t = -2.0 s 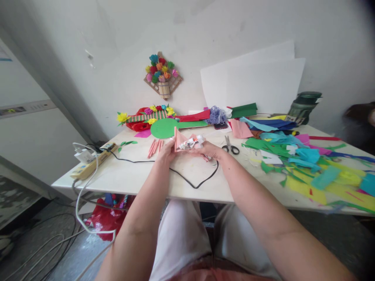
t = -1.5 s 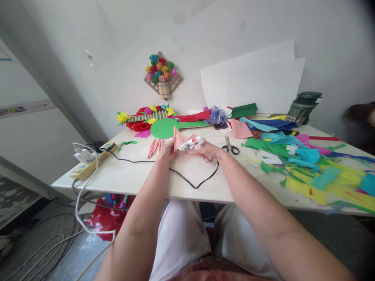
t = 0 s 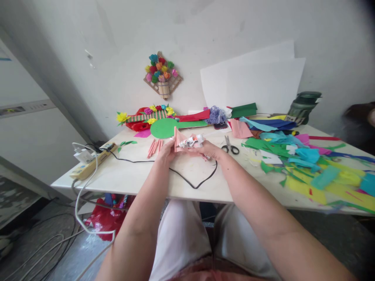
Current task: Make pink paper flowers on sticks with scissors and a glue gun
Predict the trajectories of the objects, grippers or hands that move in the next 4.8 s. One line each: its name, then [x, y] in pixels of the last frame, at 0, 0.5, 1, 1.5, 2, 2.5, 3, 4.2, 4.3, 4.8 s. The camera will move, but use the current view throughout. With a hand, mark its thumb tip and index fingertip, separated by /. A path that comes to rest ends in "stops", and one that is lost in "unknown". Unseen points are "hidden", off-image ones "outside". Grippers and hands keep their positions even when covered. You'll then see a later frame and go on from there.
pink paper sheet rolled on a stick: [180, 141] [180, 141] [187, 143] [187, 143] [188, 143] [189, 143] [189, 143] [191, 145] [192, 145] [190, 149]
white glue gun: [193, 142] [192, 143] [210, 127] [211, 138] [212, 140] [213, 140] stops
left hand: [176, 138]/[177, 138] [175, 138]/[176, 137] [175, 138]/[174, 138] [175, 138]/[173, 137] [175, 138]/[174, 138] [176, 138]/[176, 137] [179, 139]/[178, 139] [185, 143]/[183, 145] stops
right hand: [190, 151]/[193, 151] [189, 154]/[195, 153] [202, 133]/[207, 139] [215, 142]/[215, 140] [217, 141]/[217, 141] [208, 139]/[205, 135] [203, 143]/[199, 137] [195, 135]/[190, 125] [194, 133]/[187, 126] [193, 136]/[196, 139]

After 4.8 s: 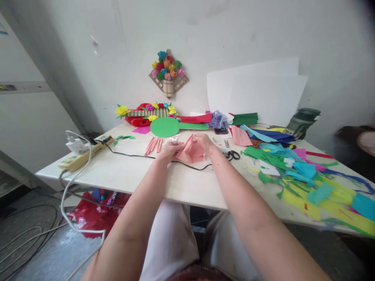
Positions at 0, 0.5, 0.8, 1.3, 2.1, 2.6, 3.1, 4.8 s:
left hand: [186, 146]/[185, 145] [187, 145]/[186, 145] [188, 145]/[187, 144] [187, 146]/[187, 146] [183, 141]/[182, 150] [187, 146]/[183, 151] [181, 139]/[178, 145] [188, 141]/[186, 142]
right hand: [194, 139]/[197, 142] [196, 139]/[196, 142] [192, 135]/[196, 141] [193, 136]/[196, 142] [195, 136]/[197, 141] [190, 138]/[190, 143] [189, 140]/[188, 140] [228, 146]/[230, 145]

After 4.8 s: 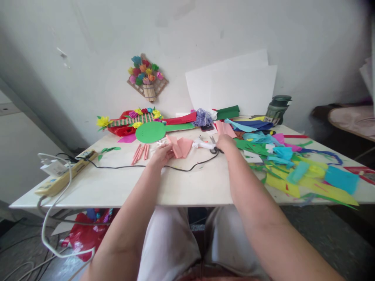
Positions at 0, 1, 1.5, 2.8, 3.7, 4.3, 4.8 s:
pink paper sheet rolled on a stick: [179, 147] [180, 147] [179, 147] [174, 138] [171, 144] [166, 143] [166, 142]
black-handled scissors: [216, 146] [221, 133] [201, 131] [189, 135] [181, 147] [187, 152] [185, 152]
left hand: [174, 144]/[172, 145] [173, 145]/[172, 146] [171, 143]/[170, 144] [167, 135]/[166, 136] [163, 139]/[163, 139] [158, 138]/[158, 139] [159, 138]/[159, 139]
right hand: [215, 142]/[217, 140] [222, 133]/[225, 128] [205, 131]/[200, 127] [186, 134]/[187, 130] [180, 147]/[180, 149] [187, 153]/[188, 158] [184, 153]/[185, 157]

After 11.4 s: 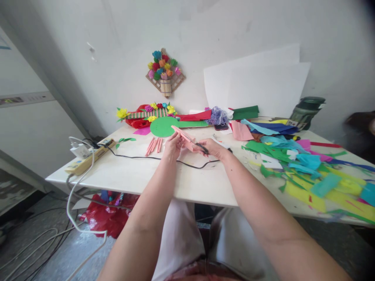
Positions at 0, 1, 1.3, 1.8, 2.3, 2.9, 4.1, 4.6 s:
right hand: [192, 148]/[197, 151] [192, 146]/[198, 151] [191, 146]/[197, 151] [192, 146]/[197, 150] [192, 145]/[196, 149] [193, 145]/[196, 149] [192, 145]/[195, 148] [191, 148]/[197, 140]

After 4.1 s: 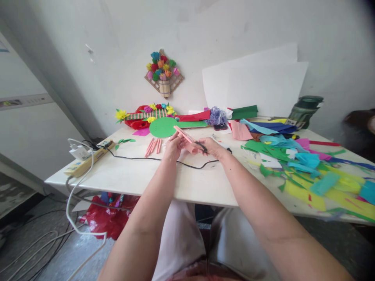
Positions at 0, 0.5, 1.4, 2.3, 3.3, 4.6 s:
right hand: [191, 145]/[195, 149] [190, 148]/[196, 140] [192, 144]/[192, 148] [192, 144]/[198, 150] stops

